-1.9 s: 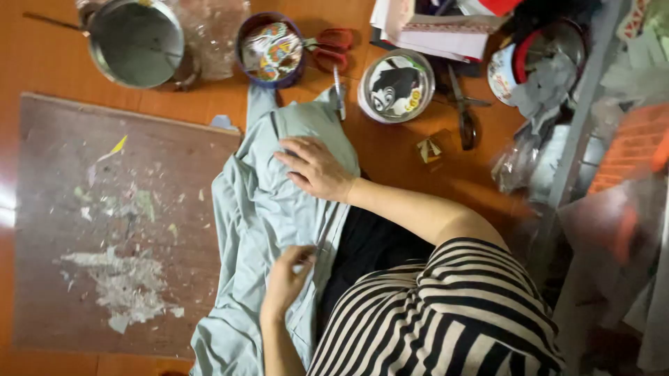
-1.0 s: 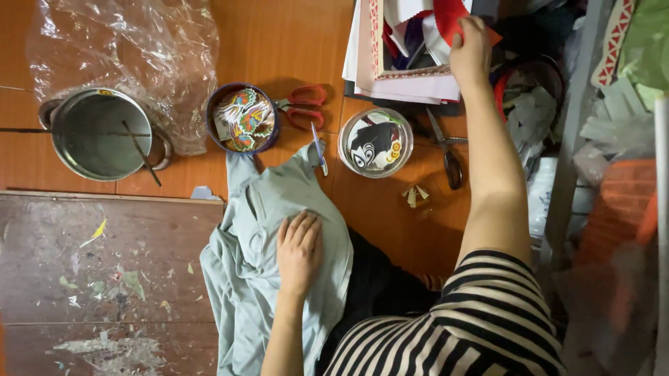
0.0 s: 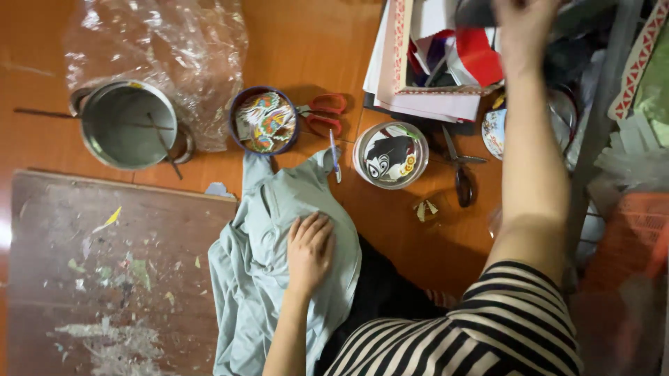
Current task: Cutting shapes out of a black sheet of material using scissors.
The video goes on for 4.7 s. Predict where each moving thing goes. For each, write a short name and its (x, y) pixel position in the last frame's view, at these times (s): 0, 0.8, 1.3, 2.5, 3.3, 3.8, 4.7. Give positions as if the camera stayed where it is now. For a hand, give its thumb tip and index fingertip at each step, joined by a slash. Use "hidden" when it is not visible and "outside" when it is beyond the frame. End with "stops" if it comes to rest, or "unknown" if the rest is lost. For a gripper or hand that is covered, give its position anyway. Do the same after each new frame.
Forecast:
black paper sheets: (476, 13) (150, 361) (170, 367) (187, 327) (194, 330) (192, 329) (262, 242)
left hand: (331, 235)/(330, 222) outside outside (196, 365)/(189, 340) (199, 363)/(189, 341) (190, 364)/(194, 350) (229, 326)/(225, 302)
right hand: outside outside (190, 314)/(173, 309) (191, 359)/(183, 352) (205, 355)/(208, 349) (210, 358)/(212, 348) (283, 241)/(285, 233)

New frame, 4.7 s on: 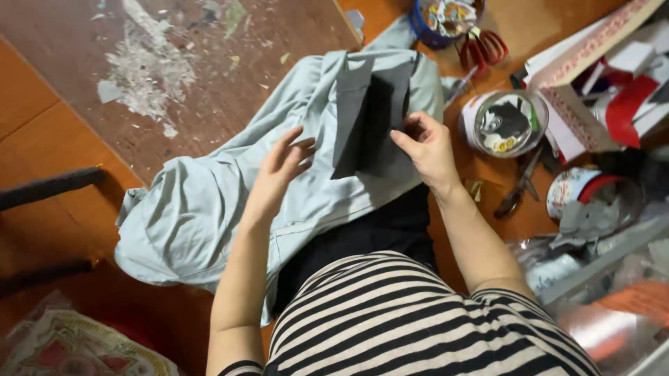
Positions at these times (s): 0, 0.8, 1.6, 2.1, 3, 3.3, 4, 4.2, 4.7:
black paper sheets: (372, 117) (355, 115) (407, 88) (485, 63) (326, 46) (366, 71) (366, 71) (366, 71) (321, 56)
stack of black paper: hidden hidden (316, 104) (309, 108) (241, 140) (293, 128) outside outside outside
left hand: (297, 149)/(301, 129) (348, 151)/(341, 124) (295, 140)/(301, 129) (275, 149)/(275, 140) (228, 180)/(230, 164) (247, 160)/(246, 153) (300, 133)/(305, 125) (270, 139)/(275, 131) (269, 149)/(275, 143)
right hand: (393, 134)/(401, 129) (353, 156)/(354, 148) (405, 129)/(408, 121) (460, 104)/(458, 97) (329, 103)/(328, 101) (332, 109)/(323, 108) (648, 152)/(661, 159) (641, 126)/(632, 114) (332, 48)/outside

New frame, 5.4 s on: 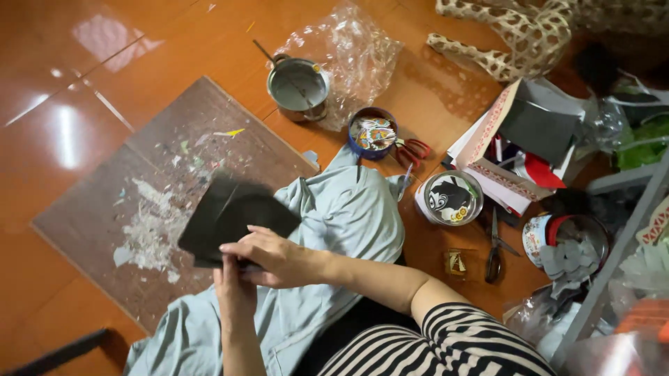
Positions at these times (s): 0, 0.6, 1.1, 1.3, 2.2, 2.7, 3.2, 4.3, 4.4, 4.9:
black paper sheets: (236, 219) (242, 268) (245, 274) (244, 272) (242, 282) (248, 273) (265, 263) (334, 217) (336, 216) (342, 212)
left hand: (225, 255)/(226, 239) (260, 254)/(270, 245) (267, 255)/(275, 247) (267, 256)/(276, 248) (256, 246)/(272, 236) (268, 244)/(285, 237) (283, 256)/(291, 241) (310, 249)/(303, 250) (313, 250)/(306, 253) (319, 248)/(314, 248)
right hand: (248, 279)/(225, 251) (266, 228)/(255, 213) (268, 242)/(266, 229) (264, 235)/(257, 217) (296, 267)/(288, 262) (276, 233)/(273, 226) (275, 231)/(269, 222) (374, 209)/(376, 187) (372, 209)/(375, 185) (374, 212)/(378, 182)

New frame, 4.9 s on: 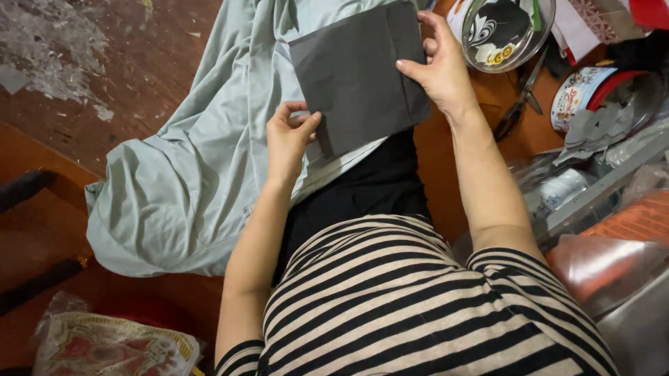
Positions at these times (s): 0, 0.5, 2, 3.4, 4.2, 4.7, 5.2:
black paper sheets: (360, 77) (360, 79) (355, 72) (307, 75) (308, 78) stops
clear round tub of cutouts: (503, 29) (503, 29) (503, 29) (503, 29) (563, 90) (550, 174) (584, 173)
left hand: (317, 113)/(311, 111) (316, 93)/(311, 85) (325, 93)/(322, 77) (293, 99)/(288, 83) (292, 101)/(288, 87) stops
right hand: (399, 65)/(415, 15) (398, 67)/(418, 13) (395, 67)/(417, 13) (495, 86)/(485, 95) (547, 118)/(530, 113) (526, 187)/(508, 171) (513, 145)/(502, 144)

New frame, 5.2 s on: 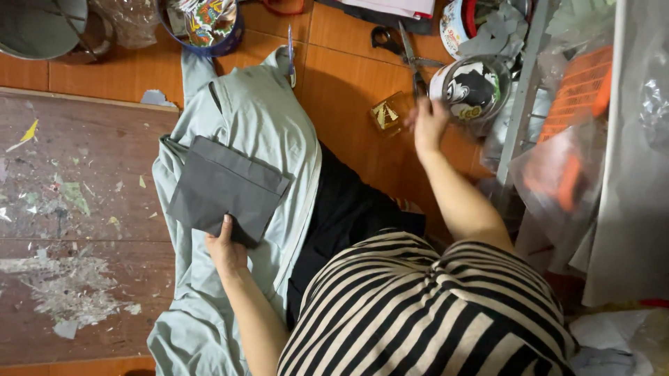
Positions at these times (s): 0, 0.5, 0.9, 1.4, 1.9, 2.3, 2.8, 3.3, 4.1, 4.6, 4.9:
black paper sheets: (228, 191) (228, 193) (231, 190) (225, 196) (176, 192) (176, 214) (185, 205) (112, 284) (108, 278) (111, 272) (107, 281)
red-handled scissors: (282, 5) (282, 5) (282, 5) (282, 5) (282, 5) (282, 5) (285, 4) (287, 3) (394, 21) (241, 235) (209, 247)
black-handled scissors: (410, 63) (405, 58) (405, 29) (343, 16) (317, 8) (482, 39) hidden hidden hidden hidden hidden
left hand: (228, 216)/(218, 209) (228, 219)/(220, 213) (230, 214)/(224, 210) (225, 221)/(217, 215) (179, 242)/(163, 221) (174, 253)/(159, 237) (189, 246)/(171, 225) (126, 302)/(110, 300) (120, 291)/(116, 289) (121, 289)/(118, 286) (116, 305)/(115, 298)
right hand: (422, 97)/(416, 101) (418, 83)/(420, 82) (415, 61)/(419, 56) (364, 12)/(363, 10) (315, 50)/(325, 20) (479, 56)/(486, 51) (488, 11)/(486, 10) (294, 11)/(281, 0) (388, 34)/(377, 15) (215, 241)/(234, 257) (178, 263)/(202, 266)

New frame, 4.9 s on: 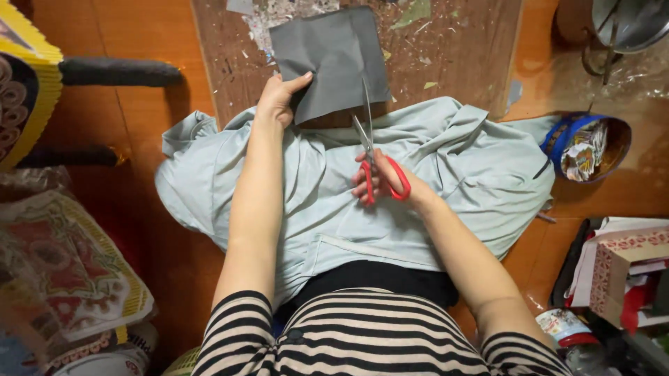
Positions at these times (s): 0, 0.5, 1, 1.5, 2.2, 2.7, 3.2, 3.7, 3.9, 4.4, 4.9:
black paper sheets: (330, 63) (326, 67) (325, 69) (323, 69) (324, 75) (327, 76) (325, 76) (325, 78) (326, 81) (322, 82) (314, 62)
red-handled scissors: (374, 162) (366, 140) (358, 139) (352, 139) (348, 123) (346, 103) (343, 104) (340, 89) (336, 89) (344, 83) (419, 114)
left hand: (310, 75)/(306, 66) (309, 80)/(305, 70) (307, 82)/(305, 74) (306, 83)/(304, 75) (308, 89)/(305, 82) (311, 91)/(308, 84) (310, 91)/(309, 84) (313, 95)/(309, 86) (313, 95)/(311, 86) (311, 94)/(305, 85) (312, 89)/(312, 78)
right hand: (379, 148)/(359, 160) (362, 140)/(354, 148) (359, 139)/(352, 147) (356, 141)/(352, 154) (345, 122)/(346, 138) (348, 105)/(348, 123) (348, 108)/(348, 125) (342, 90)/(344, 105) (341, 90)/(347, 109) (342, 84)/(346, 97) (418, 119)/(408, 114)

